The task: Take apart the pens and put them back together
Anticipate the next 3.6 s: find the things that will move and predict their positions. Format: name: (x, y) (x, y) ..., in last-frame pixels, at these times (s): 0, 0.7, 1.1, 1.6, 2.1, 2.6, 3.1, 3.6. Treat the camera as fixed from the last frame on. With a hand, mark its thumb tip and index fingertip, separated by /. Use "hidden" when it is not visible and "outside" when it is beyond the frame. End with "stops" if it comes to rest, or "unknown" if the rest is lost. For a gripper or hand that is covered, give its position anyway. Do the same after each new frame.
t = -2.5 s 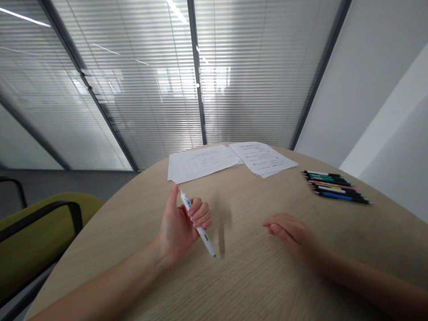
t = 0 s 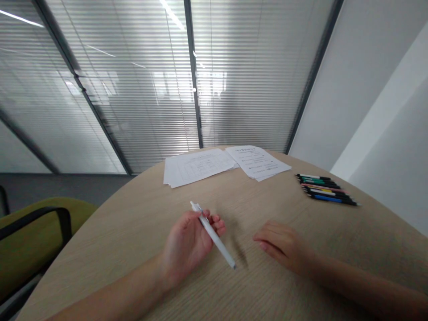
white pen: (213, 235) (263, 217) (340, 206) (333, 205) stops
left hand: (205, 213)/(207, 217) (213, 215)/(219, 220) (214, 217)/(217, 220) (216, 221)/(219, 222) (218, 220)/(221, 227) (223, 200)/(223, 189) (231, 208)/(226, 193) (231, 208)/(227, 195)
right hand: (260, 243)/(255, 246) (279, 225)/(272, 223) (357, 210)/(350, 207) (354, 209)/(341, 203) (351, 206)/(341, 203) (274, 187)/(268, 180) (260, 196)/(259, 187) (261, 196)/(259, 187)

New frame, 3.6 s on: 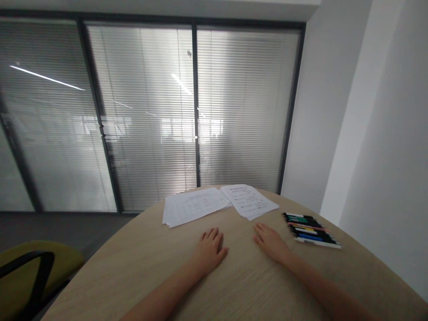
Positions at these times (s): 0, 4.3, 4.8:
white pen: (318, 243) (326, 233) (320, 238)
bunch of assorted pens: (308, 227) (299, 218) (299, 219)
right hand: (255, 237)/(254, 227) (294, 217)/(292, 215) (290, 220)/(284, 212)

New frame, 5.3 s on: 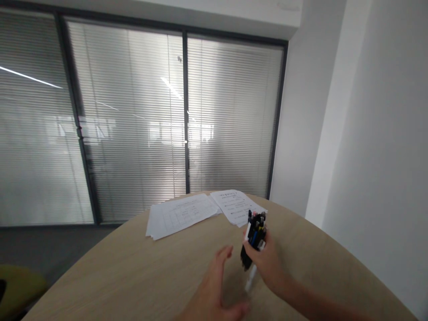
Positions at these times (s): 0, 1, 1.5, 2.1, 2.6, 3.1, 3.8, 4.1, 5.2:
white pen: (255, 266) (237, 271) (237, 262) (231, 260) (175, 245) (173, 242) hidden hidden hidden
bunch of assorted pens: (254, 239) (233, 257) (231, 255) (225, 256) (171, 240) (168, 239) (164, 246) stops
left hand: outside/(231, 257) (242, 275)/(232, 236) (244, 269)/(233, 236) (236, 267)/(231, 244) (168, 250)/(179, 233) (169, 245)/(172, 230) (175, 255)/(172, 232) (174, 253)/(171, 231) (217, 283)/(219, 270)
right hand: (243, 241)/(250, 227) (223, 275)/(228, 244) (219, 276)/(222, 242) (217, 298)/(219, 253) (217, 295)/(222, 251) (219, 303)/(216, 258) (221, 304)/(213, 264) (222, 304)/(212, 264) (251, 254)/(247, 243)

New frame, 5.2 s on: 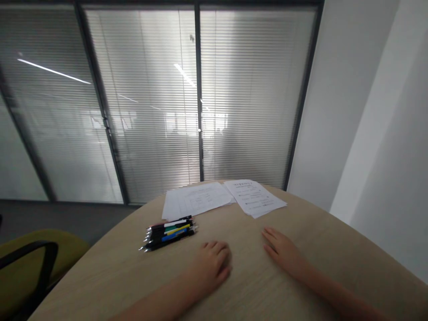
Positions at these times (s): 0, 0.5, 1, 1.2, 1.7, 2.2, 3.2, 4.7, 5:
blue pen with black grip: (171, 238) (175, 238) (240, 273) (244, 278) (234, 249) (243, 241) (241, 244) (242, 238) (242, 236)
left hand: (229, 270)/(231, 258) (186, 225)/(183, 228) (245, 274)/(251, 276) (247, 269)/(250, 267) (233, 252)/(231, 247) (224, 246)/(225, 247) (224, 237)/(216, 256) (221, 233)/(222, 252) (224, 238)/(217, 231)
right hand: (265, 246)/(261, 233) (266, 246)/(261, 235) (267, 244)/(258, 238) (261, 241)/(255, 253) (259, 246)/(261, 266) (268, 232)/(271, 258) (263, 236)/(272, 259) stops

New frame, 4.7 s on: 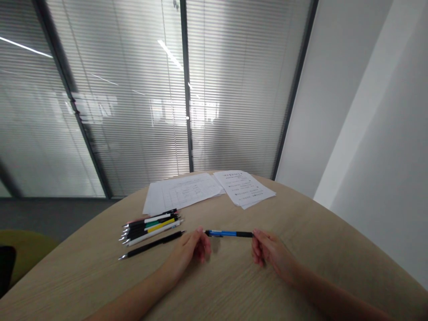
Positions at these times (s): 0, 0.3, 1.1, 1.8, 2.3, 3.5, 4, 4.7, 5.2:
left hand: (207, 229)/(208, 250) (210, 235)/(203, 227) (212, 242)/(210, 240) (208, 230)/(205, 250) (207, 229)/(205, 251) (206, 226)/(205, 250) (206, 228)/(207, 250) (209, 227)/(208, 252) (207, 229)/(209, 230)
right hand: (254, 229)/(256, 251) (255, 229)/(258, 251) (253, 229)/(258, 251) (248, 235)/(251, 245) (249, 233)/(253, 245) (250, 235)/(252, 245) (250, 235)/(251, 239) (249, 232)/(253, 248) (252, 228)/(255, 243)

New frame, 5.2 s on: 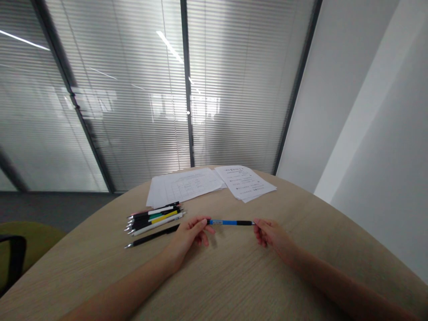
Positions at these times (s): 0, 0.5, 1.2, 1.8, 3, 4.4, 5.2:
blue pen with black grip: (229, 223) (226, 222) (217, 218) (209, 211) (221, 238) (218, 248) (216, 251)
thin pen refill with metal tip: hidden hidden (249, 218) (253, 208) (234, 227) stops
left hand: (209, 220)/(211, 221) (206, 217)/(206, 229) (198, 212)/(198, 222) (187, 214)/(191, 215) (205, 216)/(207, 222) stops
right hand: (253, 219)/(255, 234) (255, 218)/(255, 230) (259, 216)/(259, 227) (270, 210)/(268, 219) (253, 227)/(248, 229) stops

